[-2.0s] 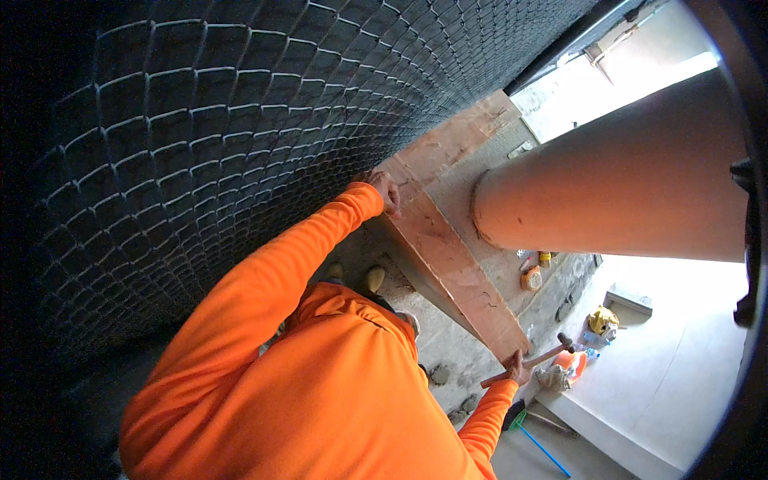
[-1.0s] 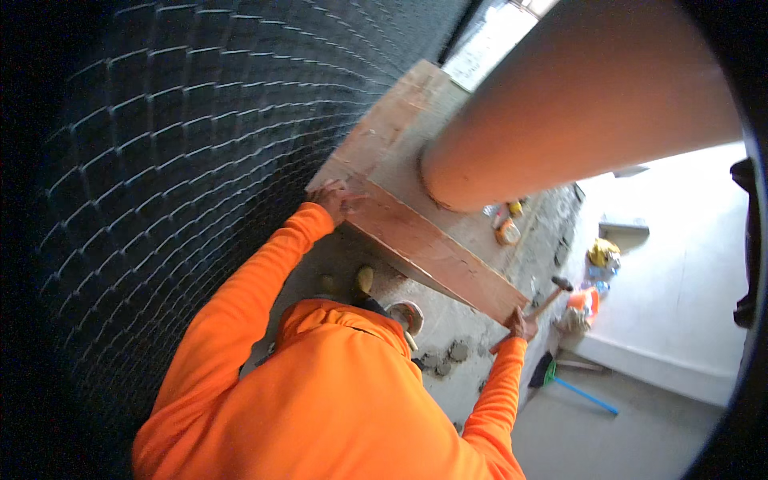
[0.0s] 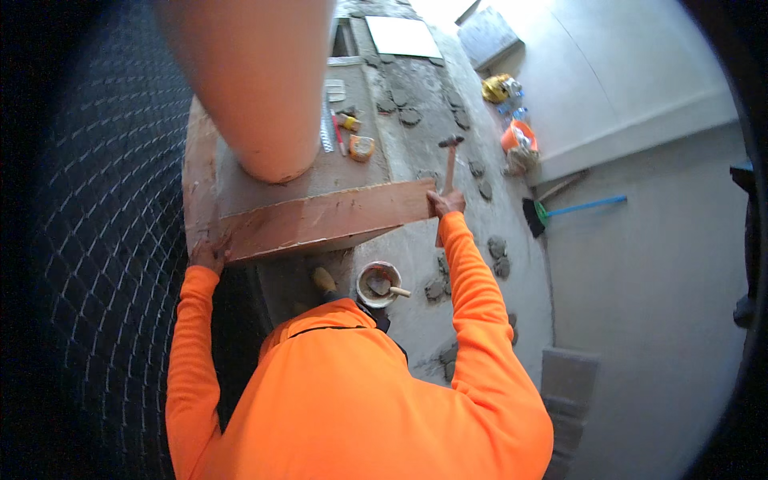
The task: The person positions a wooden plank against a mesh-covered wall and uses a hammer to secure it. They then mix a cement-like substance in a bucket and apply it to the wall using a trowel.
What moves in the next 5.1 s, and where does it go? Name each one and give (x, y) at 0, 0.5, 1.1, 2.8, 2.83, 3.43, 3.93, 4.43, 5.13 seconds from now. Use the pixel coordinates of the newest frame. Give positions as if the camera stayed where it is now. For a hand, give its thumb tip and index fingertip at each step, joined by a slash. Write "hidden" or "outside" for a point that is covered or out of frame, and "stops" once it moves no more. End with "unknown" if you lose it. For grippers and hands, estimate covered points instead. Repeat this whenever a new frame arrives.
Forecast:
ball-peen hammer with wooden handle: (449, 180) (446, 182) (454, 184) (435, 258) (438, 259) (450, 219) (448, 216) (447, 221) (459, 217)
left hand: (223, 252)/(224, 237) (221, 253)/(219, 239) (234, 248)/(230, 230) (286, 237)/(281, 209) (289, 236)/(283, 206) (277, 241)/(273, 207) (271, 240)/(269, 205) (271, 242)/(269, 206) (299, 247)/(282, 209)
right hand: (428, 193)/(442, 192) (425, 195)/(437, 193) (433, 188)/(448, 193) (417, 265)/(426, 269) (421, 265)/(429, 271) (429, 211)/(440, 216) (427, 209)/(439, 214) (426, 213)/(436, 218) (438, 212)/(444, 213)

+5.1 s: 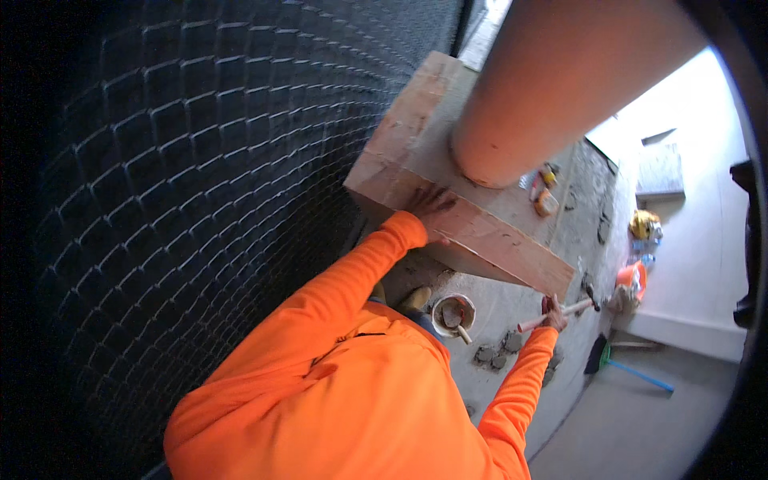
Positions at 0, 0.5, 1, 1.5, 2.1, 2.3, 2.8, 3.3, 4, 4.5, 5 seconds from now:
ball-peen hammer with wooden handle: (564, 312) (568, 313) (566, 313) (564, 310) (439, 229) (443, 233) (446, 228) (437, 227) (529, 305) (511, 272) (508, 287)
left hand: (444, 242)/(454, 201) (450, 240)/(461, 201) (417, 202)/(414, 186) (417, 203)/(415, 188) (416, 204)/(413, 188) (417, 203)/(413, 188) (416, 204)/(414, 190) (416, 204)/(413, 188) (491, 242)/(500, 223) (485, 249)/(496, 228) (480, 250)/(496, 222)
right hand: (553, 296)/(556, 301) (559, 296)/(558, 299) (556, 295)/(559, 303) (548, 303)/(552, 303) (436, 250)/(446, 246) (437, 249)/(447, 245) (439, 246)/(448, 240) (432, 242)/(437, 238) (521, 314)/(516, 325) (504, 287)/(506, 295) (500, 297)/(498, 303)

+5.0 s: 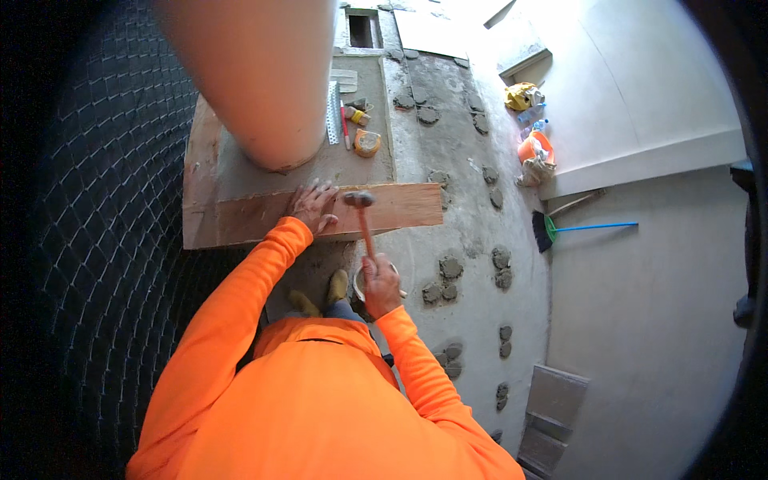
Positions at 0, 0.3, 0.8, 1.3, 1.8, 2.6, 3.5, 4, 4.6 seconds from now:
ball-peen hammer with wooden handle: (370, 245) (457, 228) (450, 222) (447, 225) (447, 226) (421, 266) (388, 276) (413, 269) (373, 231)
left hand: (334, 223)/(334, 189) (333, 240)/(335, 192) (328, 237)/(334, 191) (327, 238)/(334, 192) (329, 237)/(331, 192) (318, 221)/(324, 184) (314, 215)/(325, 181) (319, 219)/(326, 183) (330, 225)/(333, 193)
right hand: (365, 260)/(371, 264) (434, 223)/(444, 234) (426, 217)/(439, 226) (423, 219)/(436, 227) (424, 219)/(436, 228) (416, 262)/(402, 270) (386, 270)/(374, 280) (408, 263)/(397, 270) (373, 248)/(384, 251)

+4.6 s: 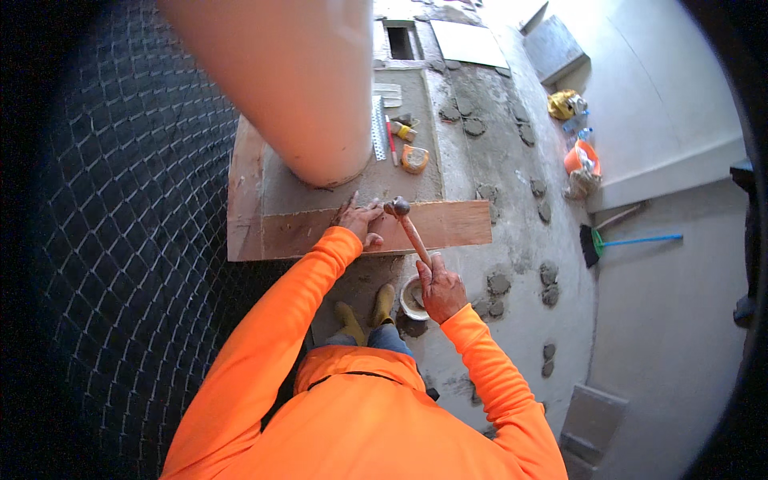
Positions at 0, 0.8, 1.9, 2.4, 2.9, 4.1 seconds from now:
left hand: (377, 241)/(381, 209) (379, 243)/(384, 209) (381, 241)/(383, 206) (380, 239)/(385, 205) (381, 239)/(384, 205) (306, 256)/(302, 233)
right hand: (421, 267)/(432, 270) (415, 265)/(424, 265) (427, 269)/(428, 273) (415, 263)/(416, 265) (416, 258)/(417, 265) (429, 389)/(425, 400)

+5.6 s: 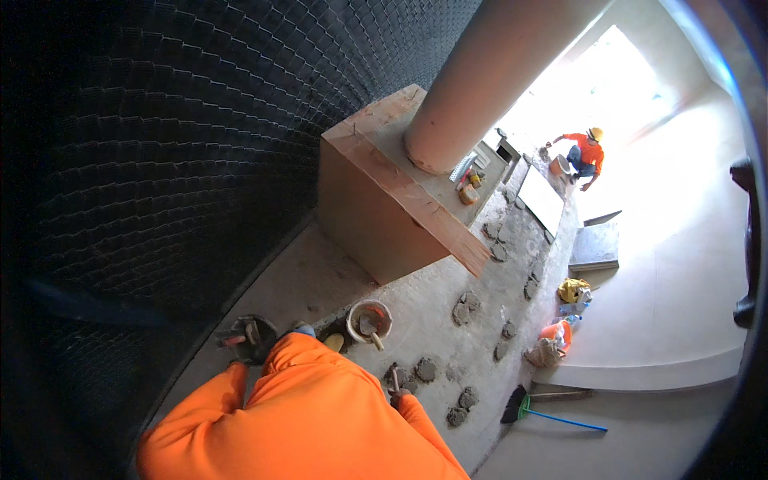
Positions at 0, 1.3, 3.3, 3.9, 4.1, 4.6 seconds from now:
ball-peen hammer with wooden handle: (396, 384) (412, 380) (425, 169) (421, 179) stops
left hand: (253, 359)/(249, 356) (279, 376)/(278, 369) (323, 423)/(317, 420) (345, 425)/(338, 423) (351, 421)/(337, 415) (359, 419)/(342, 410)
right hand: (385, 388)/(388, 395) (406, 385)/(411, 391) (438, 185)/(439, 177) (398, 351)/(401, 349) (389, 360)/(397, 354) (378, 338)/(384, 336)

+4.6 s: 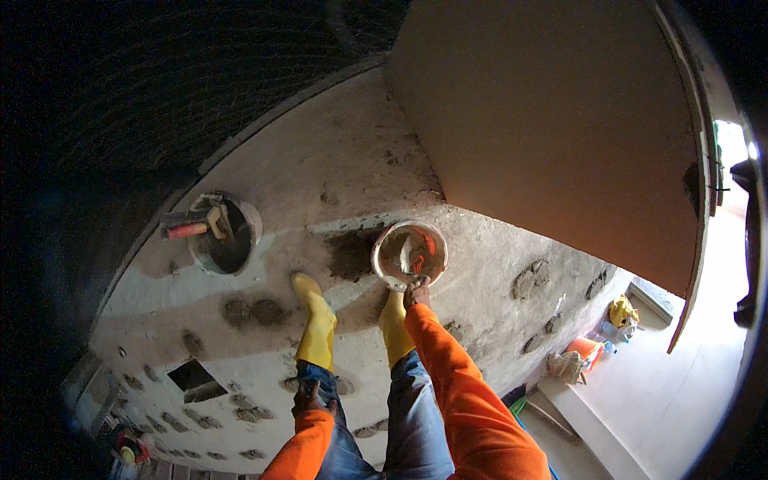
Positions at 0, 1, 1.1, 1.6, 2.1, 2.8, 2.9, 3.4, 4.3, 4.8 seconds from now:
cement-stained orange and white bucket: (409, 256) (407, 253) (408, 250) (413, 245) (336, 291) (266, 346) (268, 346) (269, 344) (267, 361) (257, 362)
pointed trowel with wooden handle: (412, 259) (400, 251) (392, 253) (472, 288) (639, 272) (654, 253) (650, 260) (646, 258) (671, 267) (693, 294)
left hand: (337, 402)/(317, 380) (389, 280)/(375, 260) (389, 281)/(377, 261) (388, 260)/(373, 249) (316, 307)/(306, 296) (247, 358)/(239, 351) (247, 358)/(240, 352) (243, 356)/(238, 349) (256, 375)/(252, 372) (252, 381)/(249, 378)
right hand: (411, 281)/(420, 279) (417, 266)/(417, 270) (411, 269)/(411, 276) (472, 339)/(468, 316) (600, 343)/(586, 343) (623, 318)/(596, 335) (613, 331)/(588, 347) (599, 316)/(584, 315) (633, 338)/(617, 348) (663, 359)/(655, 359)

